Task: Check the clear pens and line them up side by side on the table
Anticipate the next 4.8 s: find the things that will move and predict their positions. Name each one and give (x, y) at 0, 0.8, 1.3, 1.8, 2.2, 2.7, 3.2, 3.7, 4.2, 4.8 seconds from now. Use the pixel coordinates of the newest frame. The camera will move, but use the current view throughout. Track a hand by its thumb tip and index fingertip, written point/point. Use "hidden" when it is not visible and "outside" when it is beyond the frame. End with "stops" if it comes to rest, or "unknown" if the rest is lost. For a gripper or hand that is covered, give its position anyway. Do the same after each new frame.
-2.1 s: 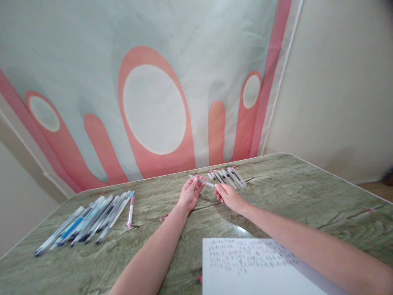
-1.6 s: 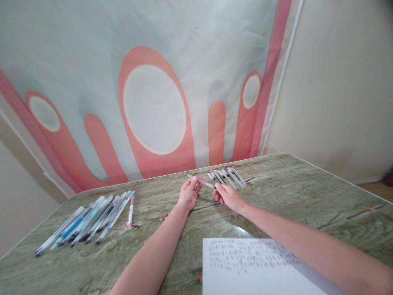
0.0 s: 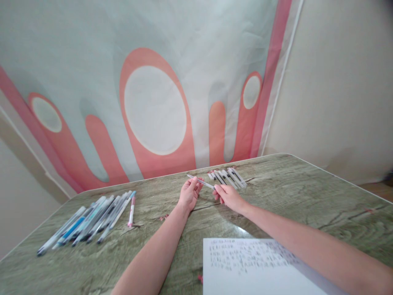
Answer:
clear pen barrel: (201, 181) (201, 182) (201, 181) (198, 181) (186, 179) (184, 179) (168, 183) (201, 189) stops
left hand: (196, 179)/(196, 181) (196, 179)/(196, 181) (196, 179)/(195, 181) (193, 178)/(194, 181) (181, 176)/(182, 177) (180, 176)/(181, 178) (164, 181)/(166, 183) (198, 180)/(199, 182) (203, 180)/(205, 181) (202, 181)/(203, 182)
right hand: (216, 187)/(215, 194) (215, 188)/(215, 193) (215, 189)/(215, 192) (216, 190)/(215, 190) (215, 191)/(216, 194) (215, 192)/(213, 190) (216, 194)/(216, 197) (220, 193)/(222, 195) (218, 194)/(221, 195) (216, 188)/(218, 193)

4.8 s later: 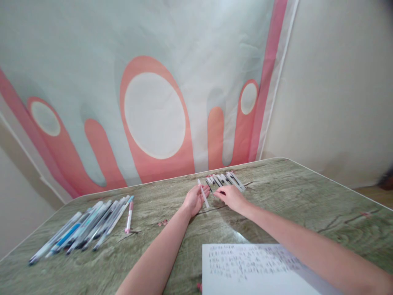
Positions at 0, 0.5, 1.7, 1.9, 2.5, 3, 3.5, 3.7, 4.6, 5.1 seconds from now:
white translucent pen: (114, 224) (114, 224) (114, 224) (114, 224) (114, 224) (114, 224) (114, 224) (114, 224) (111, 222) (199, 205)
light blue pen cap: (131, 198) (131, 198) (131, 198) (131, 198) (131, 198) (131, 198) (131, 198) (131, 198) (126, 202) (204, 186)
left hand: (201, 185)/(203, 186) (199, 185)/(201, 186) (199, 184)/(200, 183) (206, 191)/(204, 183) (207, 196)/(212, 189) (207, 197)/(213, 189) (203, 197)/(206, 190) (181, 198)/(182, 191) (117, 215)/(114, 213) (199, 205)/(202, 205)
right hand: (215, 193)/(217, 197) (212, 182)/(210, 178) (210, 201)/(209, 199) (212, 200)/(209, 196) (212, 199)/(212, 198) (212, 199)/(213, 198) (211, 203)/(211, 203) (210, 206)/(208, 207) (209, 208)/(207, 210) (214, 194)/(210, 186)

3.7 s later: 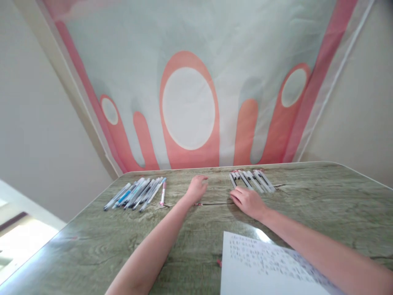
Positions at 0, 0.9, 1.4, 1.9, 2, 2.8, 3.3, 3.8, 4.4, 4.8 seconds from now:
white translucent pen: (153, 195) (151, 192) (225, 192) (227, 205) (226, 206) (226, 208) (227, 210) (222, 202) (221, 200) (221, 199)
light blue pen cap: (164, 179) (161, 180) (231, 176) (236, 188) (236, 189) (235, 191) (240, 183) (226, 175) stops
left hand: (206, 185)/(207, 179) (155, 188)/(153, 187) (224, 193)/(227, 194) (238, 190)/(238, 197) (236, 191)/(236, 198) (237, 193)/(238, 200) (236, 193)/(241, 199) (225, 186)/(228, 185) (223, 184)/(226, 183) (222, 185)/(226, 183)
right hand: (233, 196)/(232, 197) (233, 198)/(230, 200) (240, 186)/(236, 178) (241, 185)/(235, 185) (239, 187)/(234, 187) (237, 187)/(238, 195) (245, 178)/(243, 186) (224, 171)/(226, 172) (224, 171)/(225, 172) (228, 172)/(224, 170)

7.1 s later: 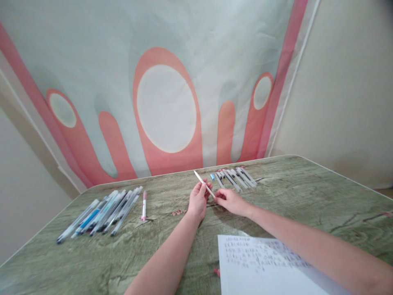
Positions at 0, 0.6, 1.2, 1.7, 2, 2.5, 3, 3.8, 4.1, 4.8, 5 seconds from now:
white translucent pen: (206, 185) (204, 185) (207, 185) (205, 187) (205, 187) (206, 188) (206, 188) (208, 188) (214, 183) (222, 175) (222, 175)
left hand: (205, 184)/(205, 180) (203, 184)/(203, 182) (204, 183)/(205, 179) (194, 181)/(196, 177) (194, 181)/(196, 179) (195, 181)/(197, 179) (196, 181)/(198, 179) (194, 180)/(194, 179) (192, 180)/(192, 179) (218, 180)/(215, 185) (218, 179)/(215, 185)
right hand: (214, 198)/(215, 201) (216, 192)/(216, 200) (216, 192)/(215, 201) (215, 194)/(214, 202) (214, 195)/(216, 201) (214, 197)/(215, 199) (214, 197)/(215, 195) (215, 195)/(218, 196) (219, 189)/(220, 193) (229, 180)/(224, 186) (229, 180)/(224, 186)

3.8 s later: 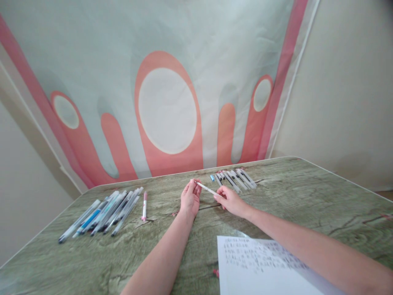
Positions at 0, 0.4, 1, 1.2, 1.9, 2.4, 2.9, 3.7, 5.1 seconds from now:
white translucent pen: (208, 189) (214, 184) (222, 176) (223, 176) (220, 176) (214, 183) (212, 190) (219, 179) (222, 183)
thin black ink refill: hidden hidden hidden hidden hidden (204, 170) (183, 181) hidden hidden
left hand: (194, 182)/(194, 180) (192, 181)/(193, 180) (218, 181)/(214, 186) (218, 181)/(215, 186) (211, 167)/(214, 169) (199, 165)/(201, 167) (177, 170)/(179, 171) unknown
right hand: (215, 196)/(217, 197) (219, 190)/(220, 194) (228, 182)/(224, 187) (228, 182)/(224, 187) (226, 183)/(223, 189) (219, 190)/(222, 197) (217, 196)/(220, 201) (226, 185)/(220, 182) (223, 186)/(219, 180)

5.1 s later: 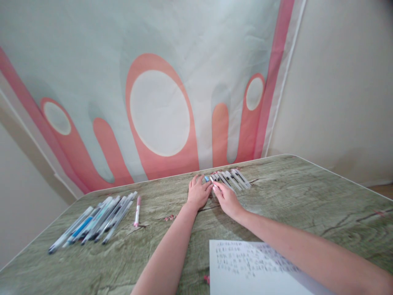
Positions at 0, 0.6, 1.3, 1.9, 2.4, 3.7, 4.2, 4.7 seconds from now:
clear pen with dark end: (119, 219) (119, 219) (119, 219) (119, 219) (119, 219) (123, 214) (132, 220) (207, 210)
left hand: (212, 187)/(213, 182) (210, 186)/(211, 183) (205, 186)/(204, 178) (205, 186)/(205, 184) (205, 186)/(206, 184) (129, 216)/(125, 218) (144, 206)/(146, 211) (215, 197)/(217, 203)
right hand: (216, 188)/(212, 182) (216, 188)/(212, 183) (215, 196)/(212, 191) (215, 198)/(211, 192) (216, 198)/(213, 192) (209, 214)/(203, 212) (209, 214)/(202, 213) (216, 192)/(212, 187)

